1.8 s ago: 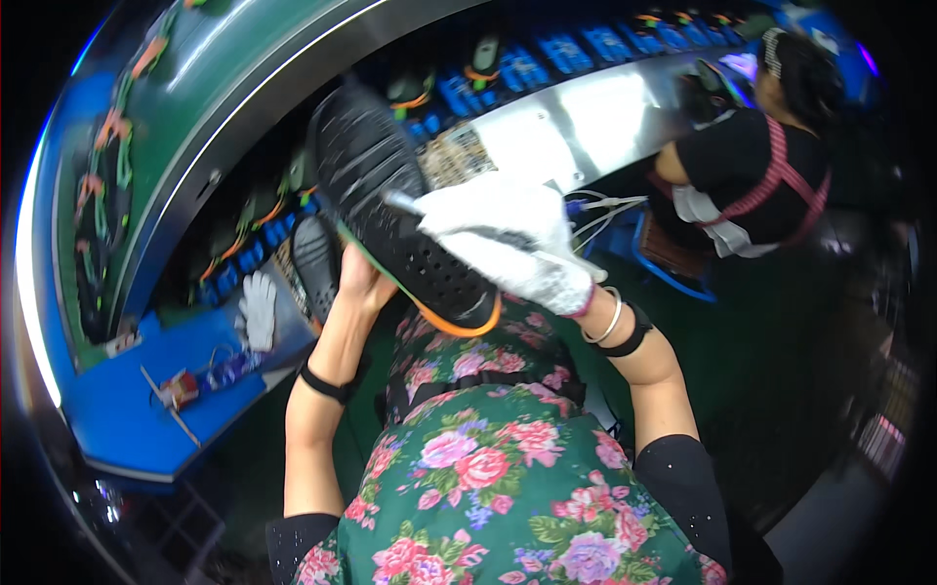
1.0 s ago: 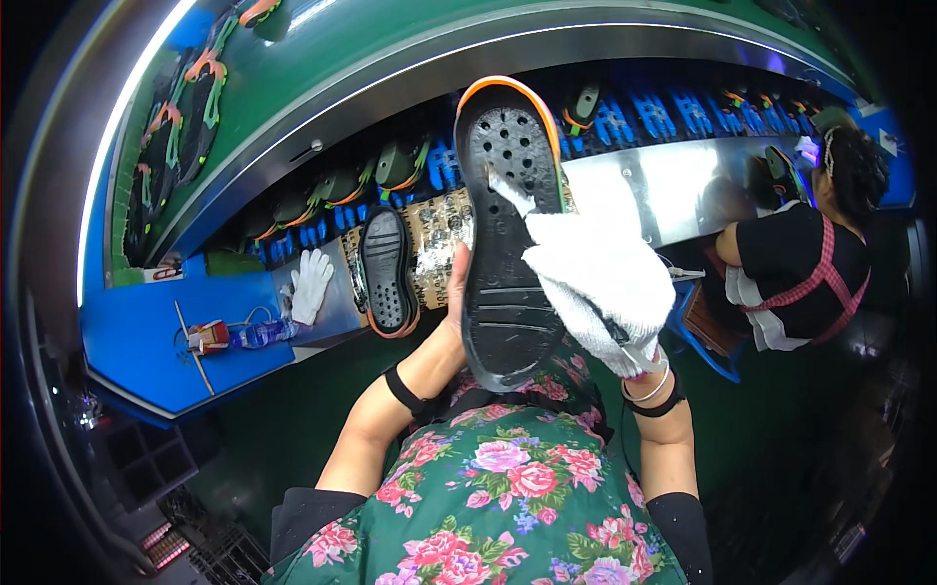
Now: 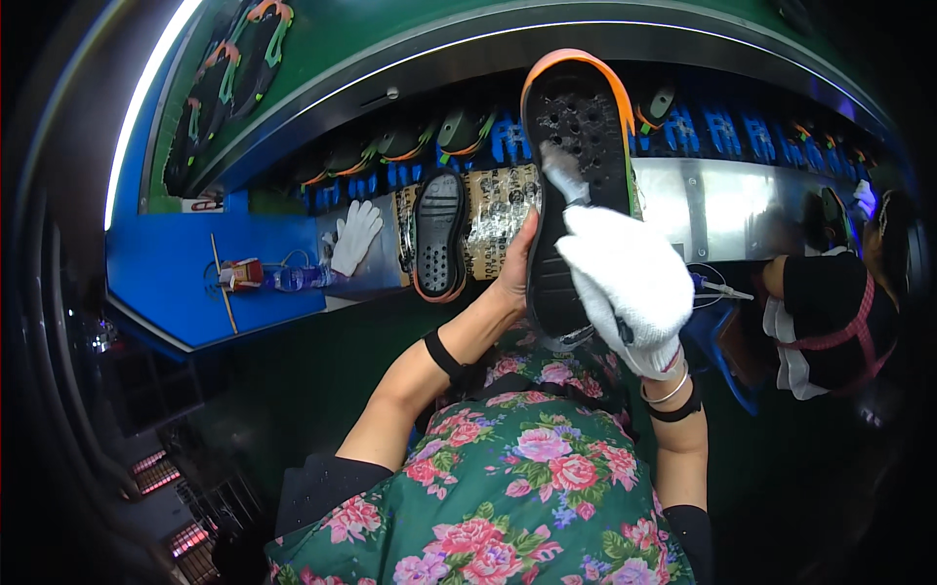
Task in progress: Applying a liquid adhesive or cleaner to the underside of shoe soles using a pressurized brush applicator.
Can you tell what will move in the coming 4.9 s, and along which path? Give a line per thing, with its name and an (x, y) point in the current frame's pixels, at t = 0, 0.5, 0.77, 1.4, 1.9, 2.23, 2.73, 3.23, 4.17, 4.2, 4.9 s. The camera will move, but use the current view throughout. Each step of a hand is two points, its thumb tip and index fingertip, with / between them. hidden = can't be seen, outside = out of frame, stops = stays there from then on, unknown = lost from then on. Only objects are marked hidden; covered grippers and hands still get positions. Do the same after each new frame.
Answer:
black shoe sole with orange heel and green trim: (577, 197) (527, 172) (525, 155) (510, 153) (527, 157) (547, 164) (610, 181) (592, 160) (289, 73) (295, 73) hidden
brush applicator with feed tube: (586, 212) (553, 229) (529, 262) (536, 296) (552, 276) (546, 283) (539, 326) (548, 304) (577, 234) (572, 240) (635, 277)
left hand: (521, 203)/(581, 209) (468, 177)/(580, 156) (476, 165)/(577, 139) (455, 156)/(562, 119) (453, 152)/(577, 133) (461, 137)/(588, 150) (529, 154)/(572, 171) (518, 152)/(570, 165) (253, 98)/(314, 42) (261, 104)/(315, 51) (763, 39)/outside
right hand: (588, 266)/(576, 250) (572, 273)/(566, 258) (559, 306)/(545, 285) (549, 337)/(537, 322) (562, 326)/(553, 314) (557, 326)/(548, 310) (550, 370)/(534, 358) (565, 325)/(563, 314) (597, 246)/(596, 225) (588, 251)/(587, 230) (636, 282)/(640, 269)

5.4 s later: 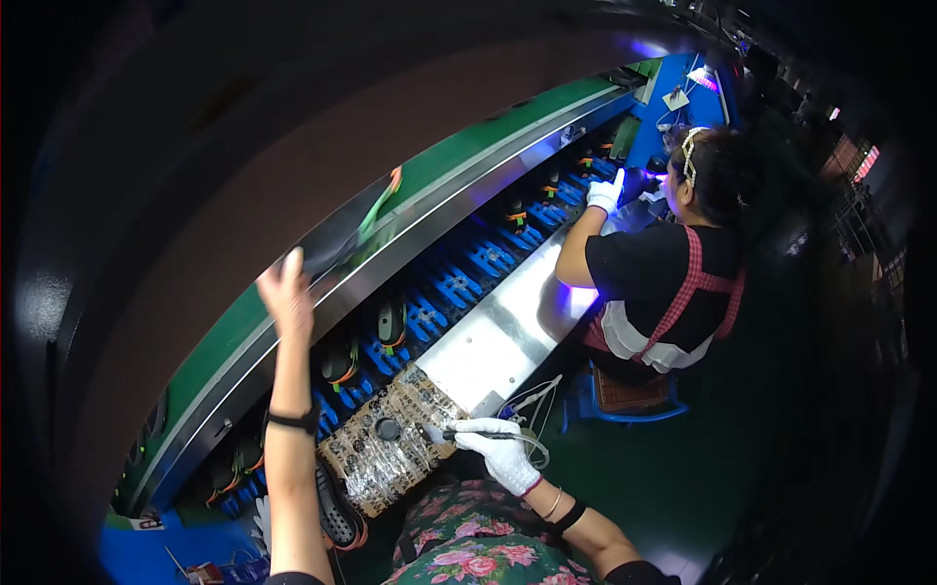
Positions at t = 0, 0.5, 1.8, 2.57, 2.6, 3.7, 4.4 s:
black shoe sole with orange heel and green trim: (346, 231) (351, 480) (375, 449) (365, 447) (367, 446) (331, 419) (324, 417)
brush applicator with feed tube: (461, 434) (397, 420) (327, 433) (336, 435) (339, 429) (371, 474) (386, 473)
left hand: (292, 251)/(279, 248) (258, 415)/(274, 414) (322, 465)/(363, 423) (322, 457)/(363, 419) (324, 456)/(369, 419) (289, 439)/(360, 404) (262, 435)/(341, 395)
right hand: (463, 437)/(458, 427) (419, 429)/(402, 414) (356, 450)/(336, 435) (367, 474)/(344, 459) (369, 467)/(347, 455) (402, 495)/(373, 486) (409, 486)/(399, 479)

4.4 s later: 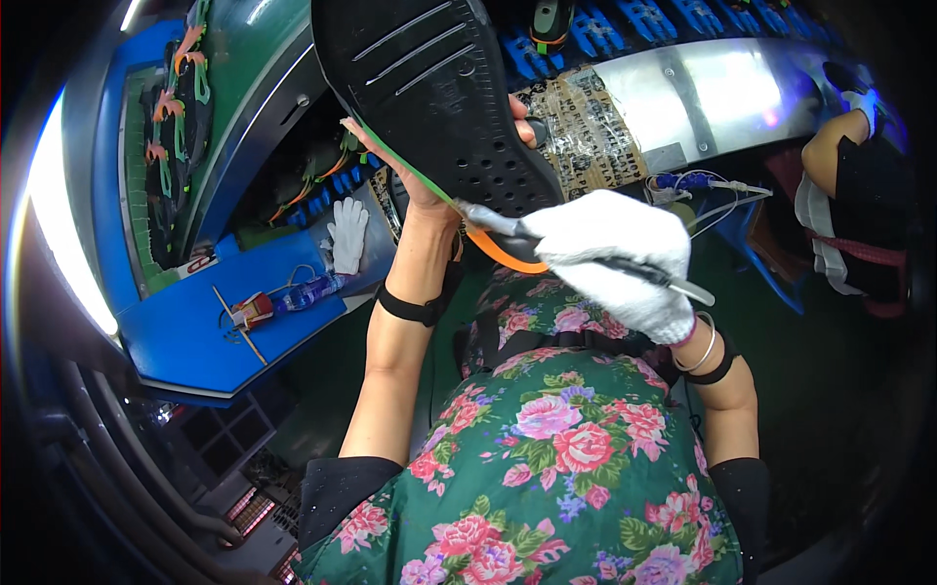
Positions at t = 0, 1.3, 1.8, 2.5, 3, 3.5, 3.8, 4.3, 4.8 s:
black shoe sole with orange heel and green trim: (447, 110) (437, 87) (462, 99) (562, 107) (557, 138) (518, 148) (522, 159) (507, 141) (554, 144)
brush applicator with feed tube: (530, 231) (513, 230) (545, 249) (532, 280) (524, 250) (557, 170) (555, 183) (542, 162) (528, 105)
left hand: (333, 136)/(487, 81) (319, 128)/(463, 40) (329, 102)/(497, 45) (432, 54)/(534, 57) (516, 68)/(563, 114) (471, 108)/(534, 114) (522, 173)/(558, 164) (436, 189)/(516, 144) (479, 184)/(569, 156)
right hand: (557, 263)/(549, 251) (545, 271)/(539, 262) (571, 274)/(567, 258) (565, 313)/(540, 303) (555, 294)/(526, 290) (581, 196)/(573, 180) (575, 206)/(559, 197) (578, 218)/(563, 199) (572, 215)/(537, 160)

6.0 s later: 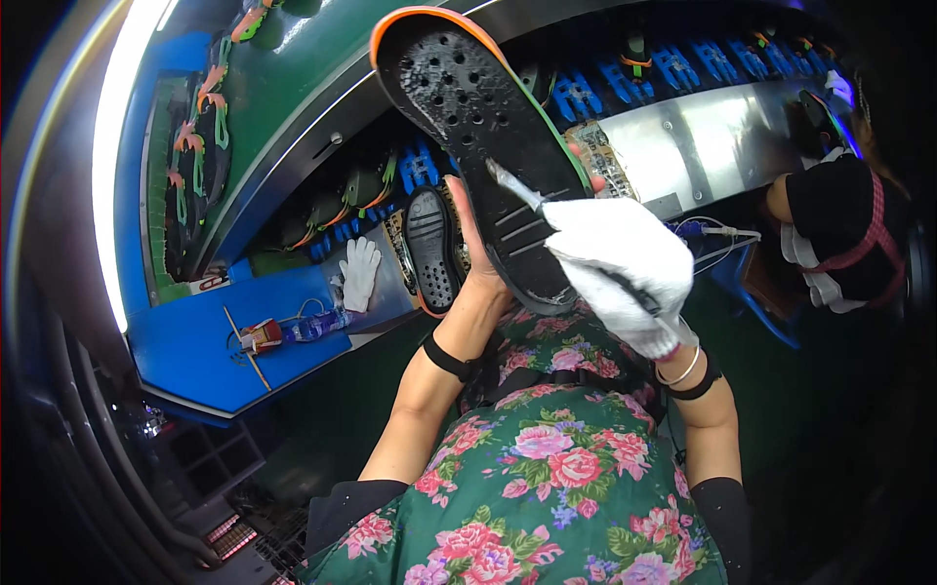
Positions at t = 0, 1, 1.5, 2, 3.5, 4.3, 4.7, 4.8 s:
black shoe sole with orange heel and green trim: (490, 158) (493, 143) (531, 157) (569, 145) hidden hidden hidden hidden
black shoe sole with orange heel and green trim: hidden hidden hidden hidden hidden outside (490, 12) (447, 92)
brush applicator with feed tube: (545, 208) (530, 247) (520, 318) (532, 270) (568, 213) (674, 228) (703, 195) (708, 192)
left hand: (435, 177)/(553, 138) (401, 154)/(533, 108) (443, 145)/(542, 134) (474, 145)/(527, 144) (315, 59)/(328, 43) outside (350, 35)/(336, 11) (299, 95)/(300, 61)
right hand: (563, 271)/(553, 256) (555, 300)/(532, 283) (554, 343)/(534, 332) (559, 318)/(544, 308) (580, 223)/(576, 201) (673, 239)/(679, 224) (708, 216)/(714, 203) (711, 216)/(716, 204)

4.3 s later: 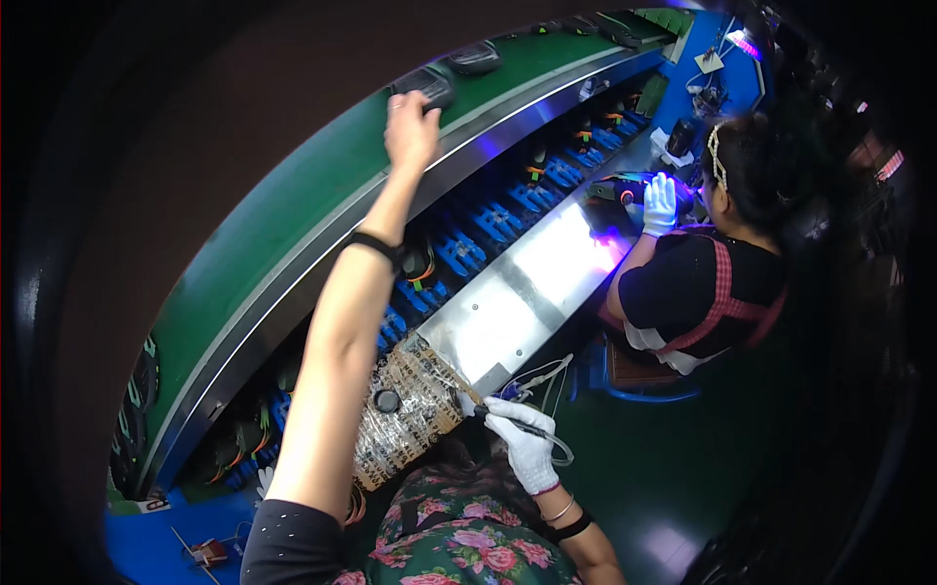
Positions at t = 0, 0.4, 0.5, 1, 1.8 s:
black shoe sole with orange heel and green trim: (420, 88) (288, 301) (281, 370) (397, 494) (378, 465)
brush applicator with feed tube: (489, 412) (493, 385) (484, 393) (379, 482) (328, 438)
left hand: (438, 113)/(425, 103) (202, 349)/(189, 321) (185, 391)/(178, 357) (311, 452)/(342, 427) (313, 472)/(374, 428)
right hand: (491, 421)/(492, 408) (504, 399)/(505, 387) (494, 409)/(494, 398) (392, 490)/(381, 474) (356, 473)/(326, 466)

